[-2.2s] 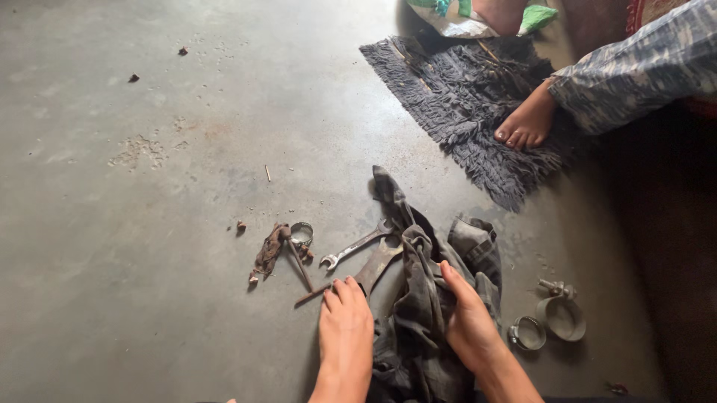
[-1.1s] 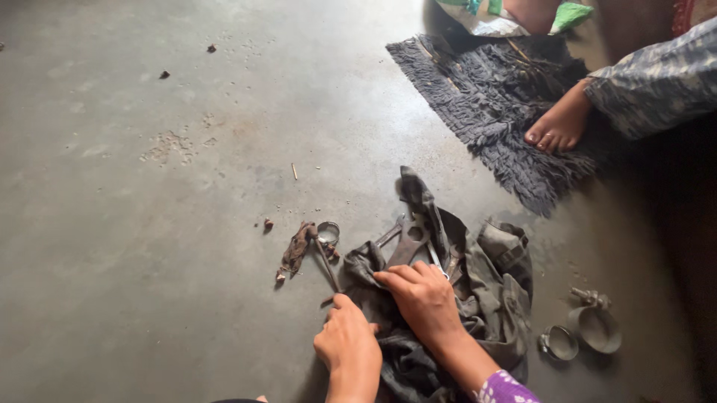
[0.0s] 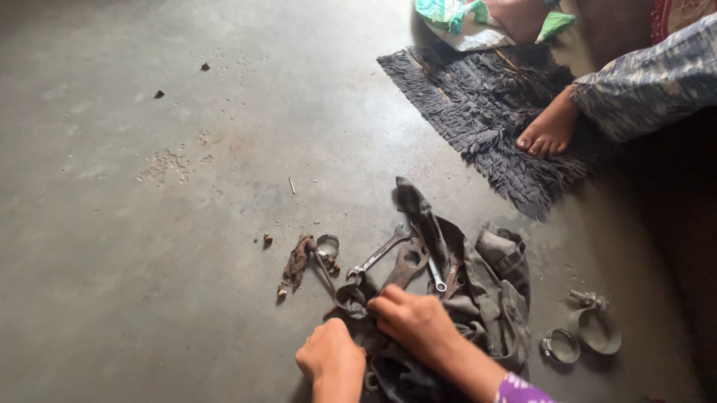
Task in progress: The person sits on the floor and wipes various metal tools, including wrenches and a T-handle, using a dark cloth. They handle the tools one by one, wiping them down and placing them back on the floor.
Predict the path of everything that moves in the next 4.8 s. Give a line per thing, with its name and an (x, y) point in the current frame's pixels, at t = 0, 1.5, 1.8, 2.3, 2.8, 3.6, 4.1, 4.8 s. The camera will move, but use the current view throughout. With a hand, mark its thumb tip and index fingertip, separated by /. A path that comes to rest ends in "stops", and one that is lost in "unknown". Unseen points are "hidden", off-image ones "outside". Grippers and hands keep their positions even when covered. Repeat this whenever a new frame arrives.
large flat rusty spanner: (400, 274) (382, 291) (401, 264) (398, 268) (385, 283) (377, 298) (364, 300) (403, 263)
left hand: (362, 354)/(341, 339) (368, 345)/(341, 332) (365, 343)/(342, 332) (364, 346)/(343, 336) (358, 342)/(340, 327) (364, 361)/(359, 360) (382, 361)/(365, 332) (390, 346)/(372, 294)
right hand: (389, 301)/(381, 293) (423, 251)/(426, 237) (378, 316)/(379, 288) (393, 303)/(383, 300) (400, 292)/(392, 284) (401, 295)/(397, 284) (390, 291)/(390, 274) (388, 302)/(379, 283)

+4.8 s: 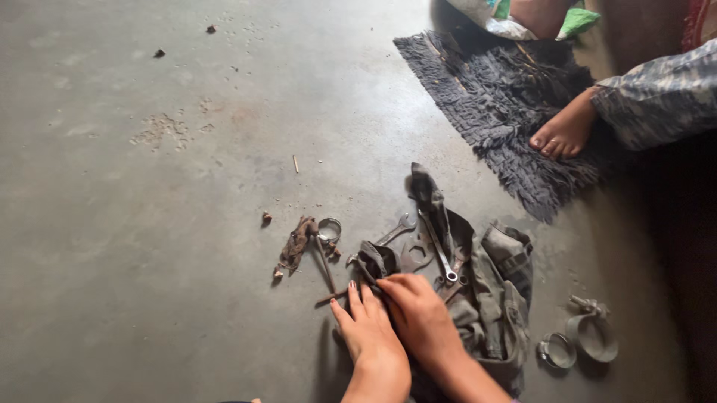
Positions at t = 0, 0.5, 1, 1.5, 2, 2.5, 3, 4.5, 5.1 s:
large flat rusty spanner: (409, 260) (389, 280) (392, 282) (394, 284) hidden hidden hidden (452, 250) (452, 250)
silver open-ended wrench: (388, 237) (388, 237) (388, 237) (388, 237) (388, 237) (385, 243) (382, 248) (391, 255) (406, 273)
left hand: (391, 343)/(375, 290) (399, 347)/(373, 293) (392, 336)/(372, 289) (396, 338)/(375, 291) (395, 330)/(371, 282) (388, 324)/(358, 262) (388, 329)/(361, 270) (374, 285)/(352, 270) (391, 291)/(375, 282)
right hand: (394, 299)/(386, 279) (419, 271)/(414, 260) (403, 286)/(399, 273) (417, 278)/(411, 268) (429, 266)/(414, 259) (395, 257)/(386, 249) (412, 239)/(402, 230) (415, 238)/(407, 226) (414, 253)/(414, 236)

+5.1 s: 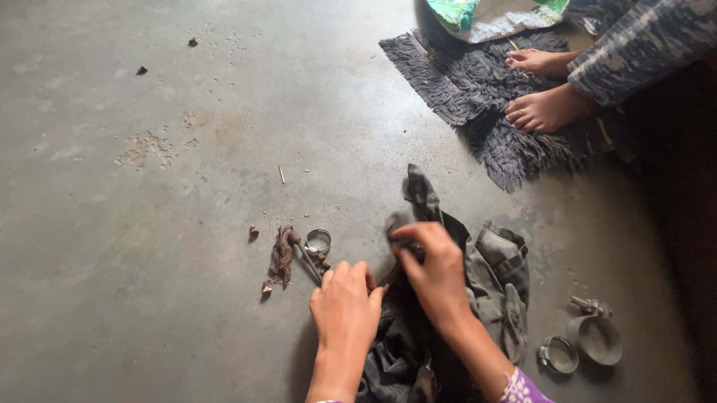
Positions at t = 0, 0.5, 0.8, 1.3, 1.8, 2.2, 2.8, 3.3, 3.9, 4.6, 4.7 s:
silver open-ended wrench: (391, 276) (387, 286) (395, 279) (387, 292) (400, 263) (400, 261) (393, 275) (392, 281) (385, 270) (392, 253) (381, 280)
left hand: (381, 292)/(364, 284) (384, 300)/(363, 288) (384, 303)/(360, 293) (381, 305)/(358, 290) (377, 304)/(360, 290) (377, 304)/(359, 288) (382, 306)/(359, 295) (382, 308)/(361, 296) (359, 289)/(350, 287) (368, 302)/(347, 281) (377, 306)/(352, 289)
right hand: (401, 253)/(400, 237) (410, 269)/(398, 262) (421, 256)/(416, 245) (412, 272)/(402, 263) (399, 296)/(385, 285) (399, 296)/(388, 287) (427, 252)/(416, 239) (429, 247)/(425, 235) (466, 245)/(466, 242) (396, 303)/(376, 295) (418, 263)/(399, 255)

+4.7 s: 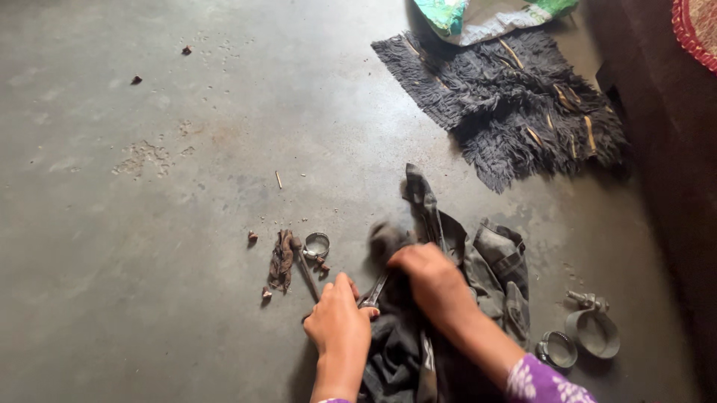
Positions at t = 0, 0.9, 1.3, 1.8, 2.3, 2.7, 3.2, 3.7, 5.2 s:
dark grey cloth: (437, 313) (461, 306) (466, 316) (462, 313) (474, 324) (471, 330) (466, 335) (460, 329) (474, 326)
silver open-ended wrench: (378, 285) (380, 271) stops
thin dark wrench: hidden (414, 314) (411, 313) (408, 312) (405, 311) (415, 323) (402, 309) (390, 295) (444, 295)
left hand: (374, 312)/(349, 295) (403, 337)/(380, 318) (399, 340)/(369, 310) (398, 337)/(370, 310) (403, 339)/(380, 317) (385, 323)/(377, 322) (388, 335)/(383, 320) (380, 286)/(383, 295) (430, 295)/(427, 321)
right hand: (414, 268)/(394, 260) (443, 328)/(448, 297) (446, 314)/(432, 303) (453, 304)/(442, 292) (491, 291)/(485, 277) (510, 299)/(493, 295) (472, 297)/(457, 285) (434, 297)/(431, 275) (460, 267)/(447, 280)

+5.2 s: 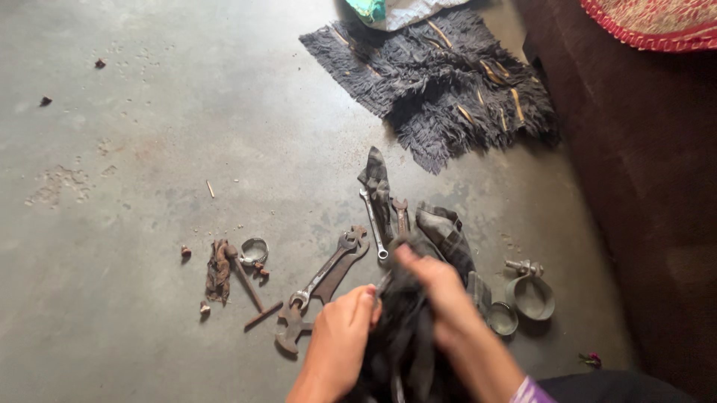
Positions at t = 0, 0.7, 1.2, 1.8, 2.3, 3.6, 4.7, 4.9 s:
dark grey cloth: (414, 313) (412, 307) (416, 308) (405, 314) (407, 315) (397, 299) (411, 295) (401, 297)
thin dark wrench: (381, 288) (385, 289) (376, 293) (301, 250) (292, 263) (286, 264) stops
tarnished steel wrench: hidden hidden hidden hidden hidden (367, 262) (359, 254) (388, 262)
small rusty wrench: (402, 221) (402, 221) (402, 221) (402, 221) (407, 240) hidden hidden hidden
left hand: (367, 290)/(369, 316) (369, 293)/(371, 316) (376, 301)/(375, 313) (307, 272)/(303, 284) (338, 290)/(334, 287) (351, 288)/(350, 289) (350, 294)/(343, 309) (335, 293)/(351, 306)
right hand: (396, 257)/(386, 271) (402, 254)/(388, 259) (400, 254)/(393, 268) (396, 251)/(420, 246) (394, 267)/(422, 268) (383, 261)/(385, 244) (422, 248)/(391, 246) (357, 285)/(348, 288)

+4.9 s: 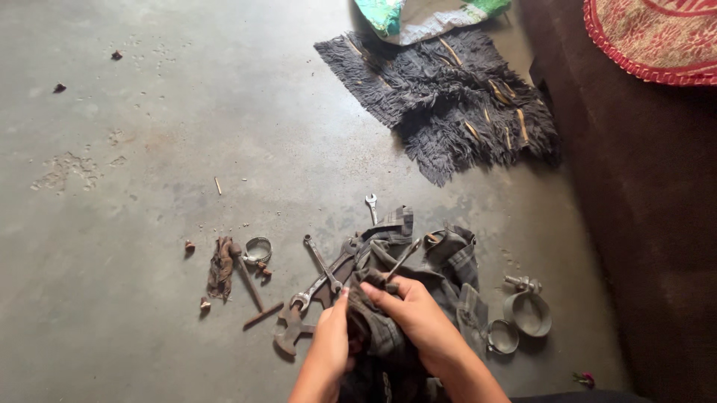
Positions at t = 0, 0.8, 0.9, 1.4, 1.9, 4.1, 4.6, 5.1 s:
dark grey cloth: (409, 302) (413, 295) (415, 294) (409, 301) (408, 286) (562, 262) (482, 321) (496, 303)
tarnished steel wrench: (395, 268) (375, 249) (373, 237) (364, 268) (350, 243) (345, 271) (341, 317) (351, 317)
left hand: (342, 295)/(355, 308) (323, 276)/(343, 300) (328, 276)/(351, 309) (335, 279)/(356, 308) (320, 285)/(315, 281) (321, 277)/(346, 314) (349, 376)/(311, 331) outside/(340, 365)
right hand: (367, 288)/(356, 290) (347, 299)/(348, 283) (361, 288)/(368, 271) (378, 287)/(380, 273) (344, 299)/(345, 274) (650, 232)/(653, 212) (407, 371)/(406, 349) (429, 315)/(433, 301)

